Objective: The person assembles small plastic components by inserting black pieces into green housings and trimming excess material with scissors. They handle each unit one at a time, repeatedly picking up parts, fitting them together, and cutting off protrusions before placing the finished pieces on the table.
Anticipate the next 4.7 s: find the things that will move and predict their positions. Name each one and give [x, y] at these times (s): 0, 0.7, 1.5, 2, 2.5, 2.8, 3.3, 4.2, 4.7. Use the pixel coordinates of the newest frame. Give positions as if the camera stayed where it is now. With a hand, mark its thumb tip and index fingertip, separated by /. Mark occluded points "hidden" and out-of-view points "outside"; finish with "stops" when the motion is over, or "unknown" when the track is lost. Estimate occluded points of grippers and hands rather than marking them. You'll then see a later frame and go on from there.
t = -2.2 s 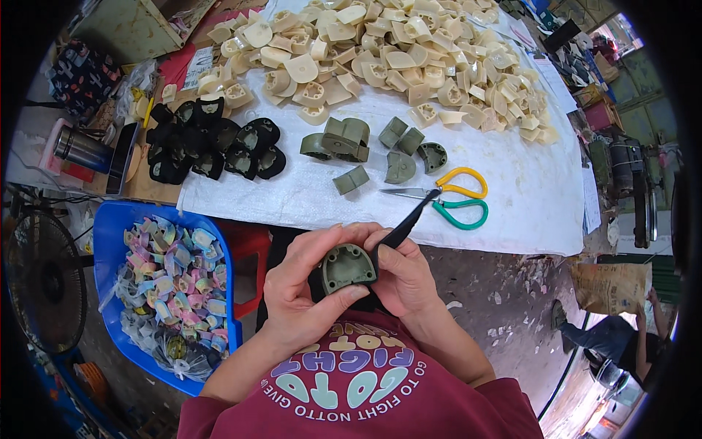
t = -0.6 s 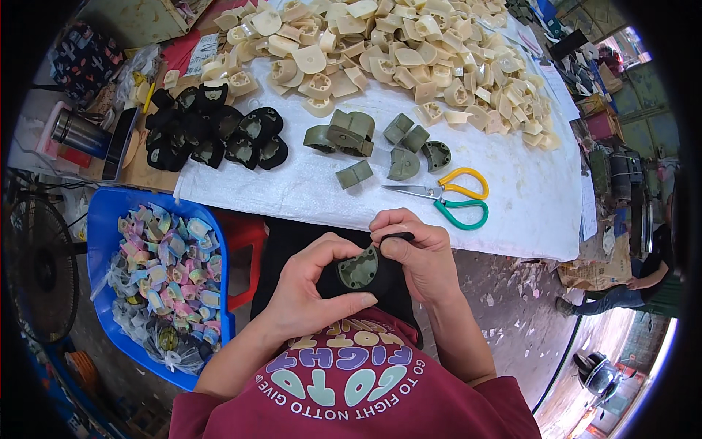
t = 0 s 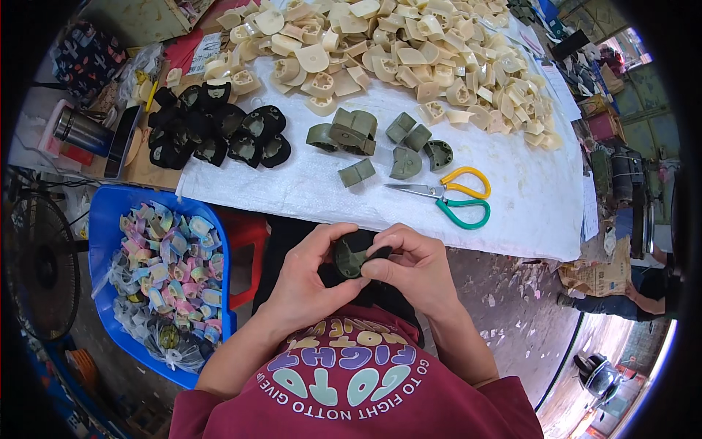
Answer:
black fabric strip: [364, 244] [360, 254] [360, 263] [349, 253] [355, 265] [353, 267] [351, 267] [362, 248] [355, 254]
yellow and green scissors: [448, 195] [448, 195] [448, 195] [447, 199] [418, 282] [419, 284] [418, 288] [454, 198] [459, 200]
left hand: [365, 281]/[357, 232] [362, 281]/[364, 233] [362, 273]/[363, 239] [346, 247]/[356, 237] [363, 270]/[373, 267] [364, 272]/[371, 270] [368, 278]/[370, 281] [367, 280]/[367, 226] [359, 276]/[360, 231]
right hand: [367, 267]/[369, 251] [363, 281]/[370, 268] [398, 263]/[405, 248] [481, 221]/[468, 194] [418, 325]/[427, 272] [417, 329]/[428, 272] [418, 327]/[432, 284] [445, 227]/[456, 203] [362, 273]/[370, 264]

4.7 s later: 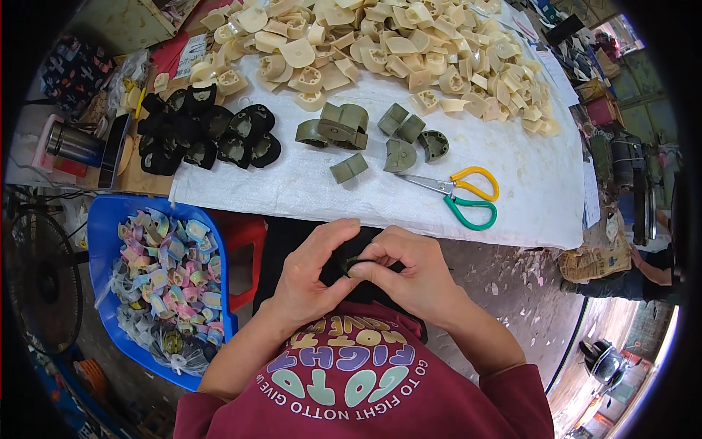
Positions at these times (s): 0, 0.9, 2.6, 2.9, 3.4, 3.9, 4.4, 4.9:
green plastic housing: [349, 263] [347, 239] [329, 195] [325, 193] [321, 202] [312, 201] [313, 213] [304, 211]
black fabric strip: [351, 252] [348, 237] [322, 179] [303, 178] [298, 202] [303, 202] [297, 215] [282, 209]
left hand: [356, 274]/[355, 228] [345, 264]/[341, 228] [295, 215]/[310, 144] [298, 241]/[307, 136] [295, 246]/[311, 154] [316, 237]/[299, 170] [316, 245]/[291, 172] [264, 237]/[295, 171]
right hand: [359, 272]/[367, 262] [357, 263]/[369, 213] [316, 220]/[318, 155] [315, 226]/[308, 147] [329, 218]/[298, 147] [300, 216]/[295, 172] [330, 172]/[298, 166] [317, 208]/[282, 176]

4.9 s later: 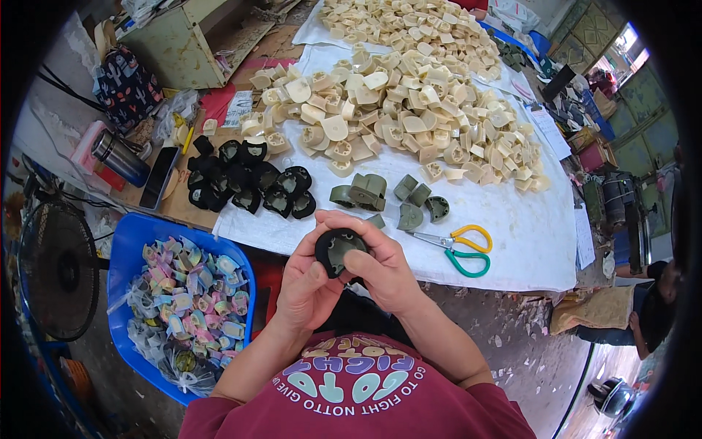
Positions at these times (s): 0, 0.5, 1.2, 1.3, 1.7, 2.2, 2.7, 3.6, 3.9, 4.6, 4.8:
green plastic housing: [342, 251] [349, 269] [345, 241] [353, 237] [349, 249] [346, 260] [332, 256] [213, 164] hidden hidden hidden
black fabric strip: [327, 248] [337, 259] [339, 240] [343, 240] [345, 263] [344, 272] [334, 267] [213, 164] hidden hidden hidden
black fabric strip: hidden hidden hidden hidden hidden hidden hidden [336, 284] [336, 284] [365, 273] [364, 275]
left hand: [314, 266]/[334, 223] [309, 265]/[350, 235] [353, 258]/[336, 226] [357, 264]/[334, 221] [308, 249]/[327, 203] [318, 239]/[328, 208] [306, 243]/[332, 225] [222, 154]/[218, 141] [238, 192]/[229, 168] [361, 286]/[364, 274] [359, 289]/[364, 274]
right hand: [354, 248]/[328, 225] [352, 241]/[324, 240] [349, 242]/[343, 217] [358, 227]/[349, 210] [332, 278]/[332, 218] [330, 290]/[326, 239] [344, 246]/[331, 237] [355, 288]/[357, 286] [336, 301]/[340, 295] [362, 283]/[366, 281] [365, 281]/[364, 279]

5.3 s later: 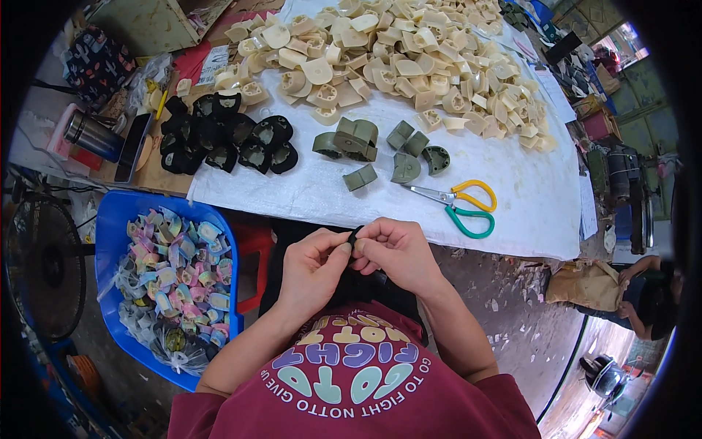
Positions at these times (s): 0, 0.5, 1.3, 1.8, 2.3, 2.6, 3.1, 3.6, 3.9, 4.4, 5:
black fabric strip: [354, 237] [367, 259] [445, 262] [383, 240] [355, 234] [357, 236] [362, 236] [354, 226] [385, 237] [417, 220] [413, 225]
green plastic housing: [360, 178] [360, 178] [360, 179] [341, 214] [334, 217] [333, 215] [342, 220] [323, 213] [343, 230] [367, 250] [348, 223]
left hand: [346, 247]/[356, 239] [323, 253]/[327, 255] [352, 196]/[372, 174] [341, 211]/[341, 192] [321, 221]/[326, 185] [331, 235]/[321, 185] [337, 244]/[330, 187] [340, 233]/[323, 187] [356, 252]/[325, 188] [368, 276]/[354, 206] [365, 253]/[341, 206]
right hand: [358, 244]/[355, 242] [410, 264]/[409, 257] [445, 249]/[444, 236] [388, 238]/[383, 214] [366, 230]/[367, 185] [373, 231]/[377, 186] [372, 233]/[376, 189] [368, 256]/[387, 214] [368, 264]/[346, 219] [396, 234]/[381, 225] [375, 232]/[382, 215]

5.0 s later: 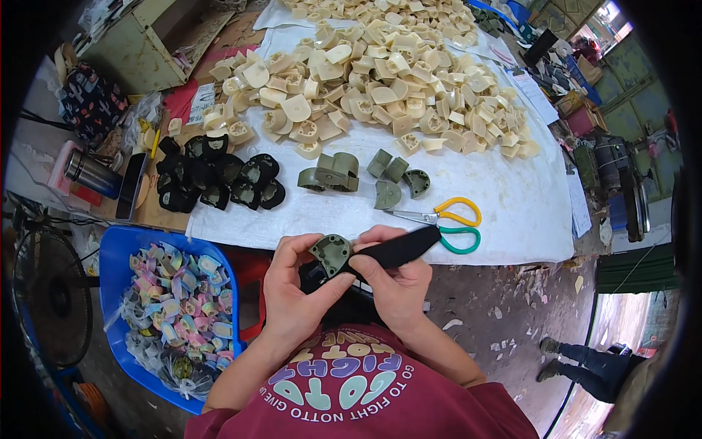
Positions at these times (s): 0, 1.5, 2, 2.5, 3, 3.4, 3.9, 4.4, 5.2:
black fabric strip: [393, 250] [366, 268] [343, 266] [338, 269] [329, 258] [336, 279] [338, 267] [333, 223] [325, 245]
green plastic housing: [331, 254] [346, 272] [336, 278] [334, 276] [327, 260] [336, 281] [342, 273] [343, 233] [325, 245]
left hand: [349, 280]/[324, 238] [353, 300]/[345, 256] [345, 294]/[342, 248] [337, 289]/[338, 249] [330, 283]/[323, 243] [327, 293]/[329, 257] [326, 272]/[334, 246] [339, 255]/[317, 209] [348, 262]/[328, 209]
right hand: [357, 260]/[362, 244] [363, 270]/[359, 262] [349, 290]/[350, 277] [337, 288]/[349, 273] [341, 282]/[352, 271] [341, 289]/[335, 254] [342, 273]/[336, 237] [348, 230]/[335, 207] [323, 226]/[311, 211]

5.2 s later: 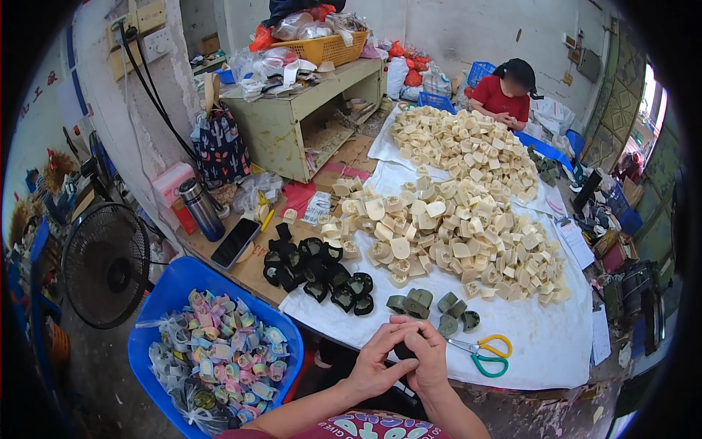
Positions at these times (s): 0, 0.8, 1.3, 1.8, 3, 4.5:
black fabric strip: [405, 349] [394, 342] [396, 340] [397, 355] [400, 360] [366, 351]
green plastic housing: [405, 349] [407, 341] [409, 340] [411, 356] [403, 349] [366, 345]
left hand: [415, 364]/[415, 326] [402, 363]/[398, 326] [398, 360]/[397, 324] [386, 365]/[404, 331] [392, 348]/[399, 314] [360, 322]/[374, 322]
right hand: [410, 336]/[402, 325] [411, 348]/[408, 318] [404, 347]/[404, 320] [425, 344]/[405, 338] [387, 370]/[397, 331] [371, 340]/[366, 322]

